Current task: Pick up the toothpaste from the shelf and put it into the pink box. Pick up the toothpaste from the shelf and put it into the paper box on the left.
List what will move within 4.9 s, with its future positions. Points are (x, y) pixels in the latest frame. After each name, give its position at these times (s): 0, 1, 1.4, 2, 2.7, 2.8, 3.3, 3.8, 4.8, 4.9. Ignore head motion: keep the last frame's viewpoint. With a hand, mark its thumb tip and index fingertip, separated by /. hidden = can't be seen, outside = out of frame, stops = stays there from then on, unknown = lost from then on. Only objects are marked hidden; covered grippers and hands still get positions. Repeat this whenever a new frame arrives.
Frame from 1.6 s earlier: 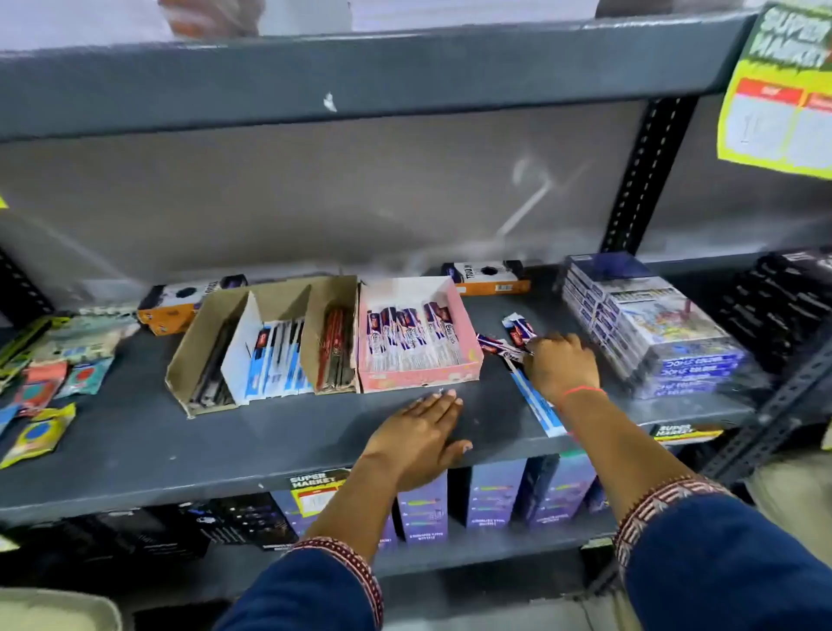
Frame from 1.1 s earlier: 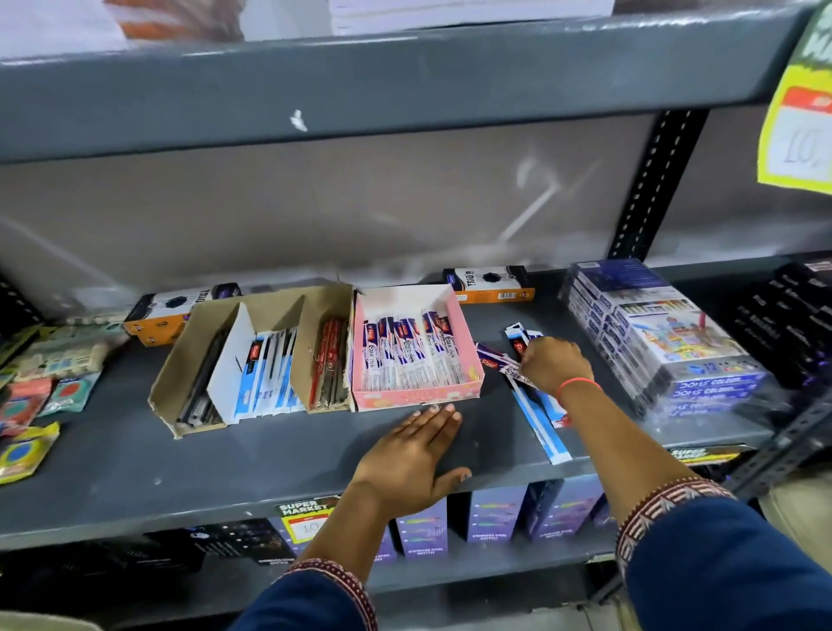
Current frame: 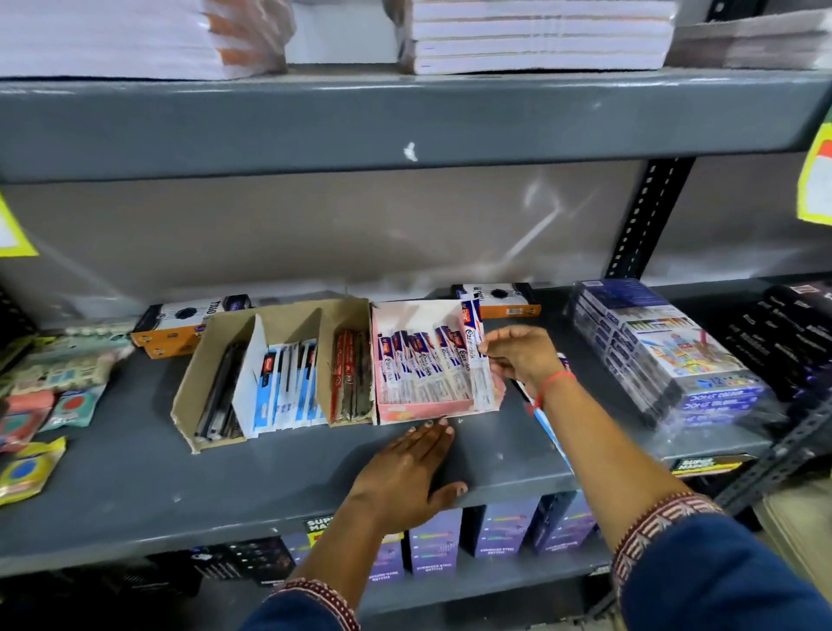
white and purple toothpaste pack: (476, 351) (461, 364) (461, 364) hidden hidden hidden hidden hidden hidden hidden
white and purple toothpaste pack: hidden (569, 396) (579, 403) (536, 339) (492, 343) (481, 337) (436, 358) (459, 363) hidden hidden
blue toothpaste pack: hidden (549, 399) (549, 399) (549, 399) (549, 399) (549, 399) (549, 399) (549, 399) (546, 351) (543, 352)
left hand: (465, 478)/(451, 417) (477, 472)/(467, 416) (482, 462)/(474, 414) (478, 460)/(469, 413) (446, 466)/(430, 419) (433, 470)/(414, 419) (405, 469)/(396, 424) (411, 473)/(396, 446) (460, 460)/(452, 419) (460, 460)/(452, 420)
right hand: (481, 356)/(486, 347) (570, 380)/(583, 371) (583, 399)/(590, 400) (543, 355)/(543, 342) (494, 361)/(494, 344) (484, 352)/(485, 339) (437, 356)/(431, 349) (488, 339)/(486, 347) (545, 364)/(553, 358) (538, 363)/(549, 356)

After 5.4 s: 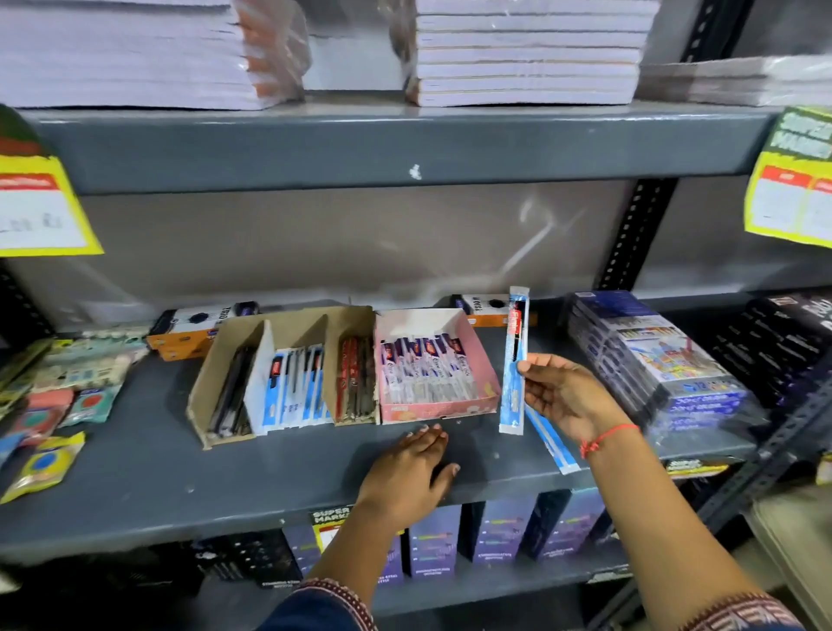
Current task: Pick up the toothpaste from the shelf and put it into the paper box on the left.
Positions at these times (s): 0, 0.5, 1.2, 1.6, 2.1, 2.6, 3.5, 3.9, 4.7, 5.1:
blue toothpaste pack: (515, 360) (331, 375) (298, 372) (301, 385) (308, 385) stops
blue toothpaste pack: (546, 433) (546, 433) (546, 433) (546, 433) (546, 433) (546, 433) (545, 420) (473, 360) (319, 367) (294, 379)
left hand: (453, 457)/(445, 421) (295, 473)/(289, 440) (228, 493)/(237, 486) (229, 490)/(236, 477) (330, 496)/(336, 440) (412, 486)/(398, 420) (412, 475)/(395, 422) (377, 484)/(373, 425) (230, 486)/(254, 429) (258, 489)/(261, 479)
right hand: (515, 370)/(520, 363) (346, 385)/(348, 361) (305, 361)/(311, 363) (308, 366)/(311, 362) (412, 362)/(413, 343) (530, 378)/(546, 385) (536, 410)/(537, 409) (467, 382)/(473, 367) (323, 376)/(325, 355) (303, 365)/(304, 364)

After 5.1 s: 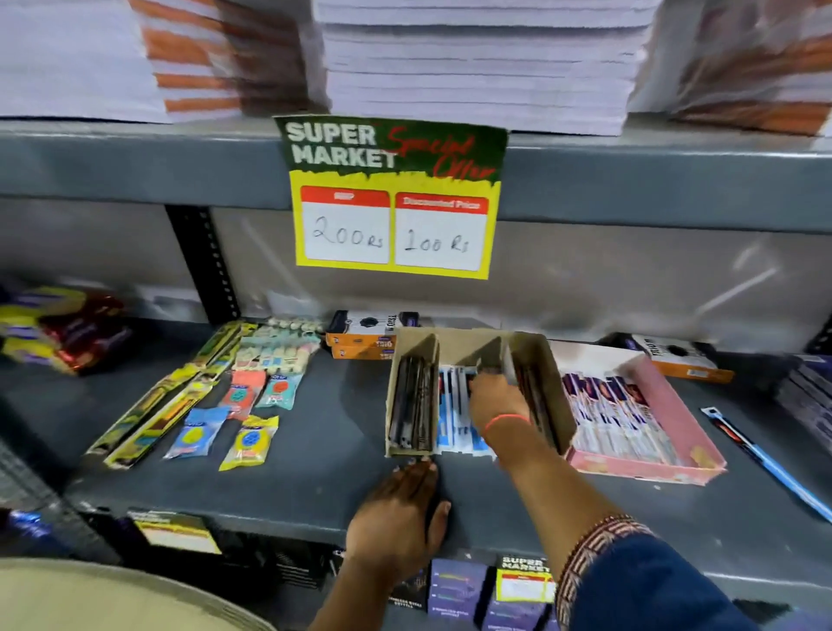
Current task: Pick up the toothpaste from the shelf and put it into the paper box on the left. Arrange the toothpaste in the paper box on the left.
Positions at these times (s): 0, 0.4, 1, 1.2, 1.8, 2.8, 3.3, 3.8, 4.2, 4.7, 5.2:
blue toothpaste pack: (477, 403) (474, 406) (503, 414) (503, 414) (503, 414) (503, 414) (503, 414) hidden hidden hidden hidden
blue toothpaste pack: (770, 461) (770, 461) (770, 461) (770, 461) (765, 457) (722, 446) (586, 427) (487, 397) (488, 395) (496, 406) (496, 406)
left hand: (445, 514)/(434, 500) (443, 512)/(434, 497) (543, 522)/(501, 477) (613, 532)/(551, 479) (608, 526)/(574, 464) (577, 531)/(551, 470) (520, 517)/(503, 467) (429, 514)/(417, 500) (427, 514)/(421, 494) stops
right hand: (489, 391)/(480, 387) (491, 398)/(485, 395) (676, 421)/(680, 398) (777, 447)/(788, 431) (776, 471)/(783, 468) (707, 493)/(729, 474) (588, 470)/(593, 448) (490, 433)/(480, 418) (487, 426)/(485, 416) (471, 431)/(466, 419) (468, 422)/(463, 397)

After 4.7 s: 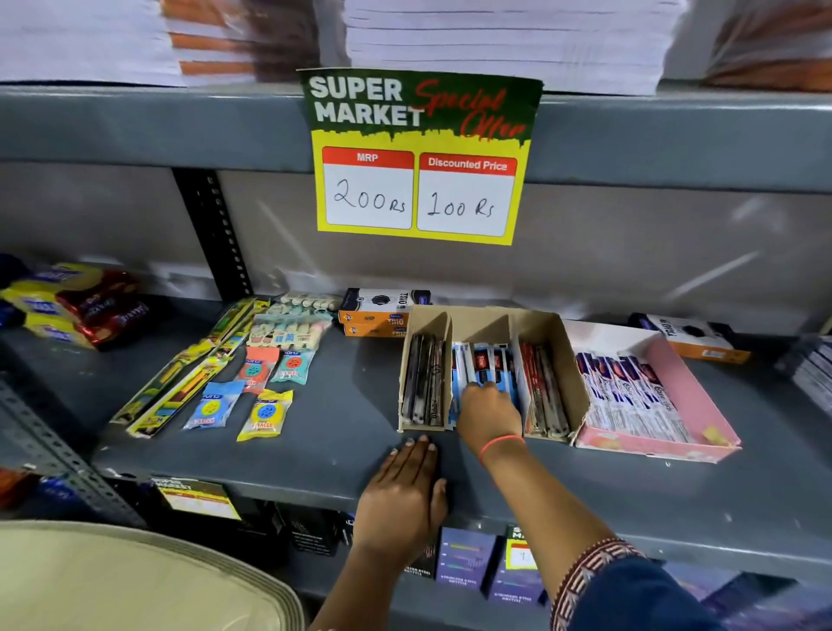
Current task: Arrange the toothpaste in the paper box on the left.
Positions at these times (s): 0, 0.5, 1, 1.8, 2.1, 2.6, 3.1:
left hand: (438, 484)/(432, 462) (438, 485)/(433, 462) (438, 484)/(431, 462) (437, 483)/(432, 461) (436, 464)/(430, 462) (435, 468)/(428, 472) (436, 477)/(425, 479)
right hand: (482, 407)/(477, 396) (479, 398)/(474, 374) (475, 399)/(470, 370) (462, 418)/(480, 389) (461, 411)/(488, 388) (621, 396)/(639, 369) (613, 419)/(618, 426)

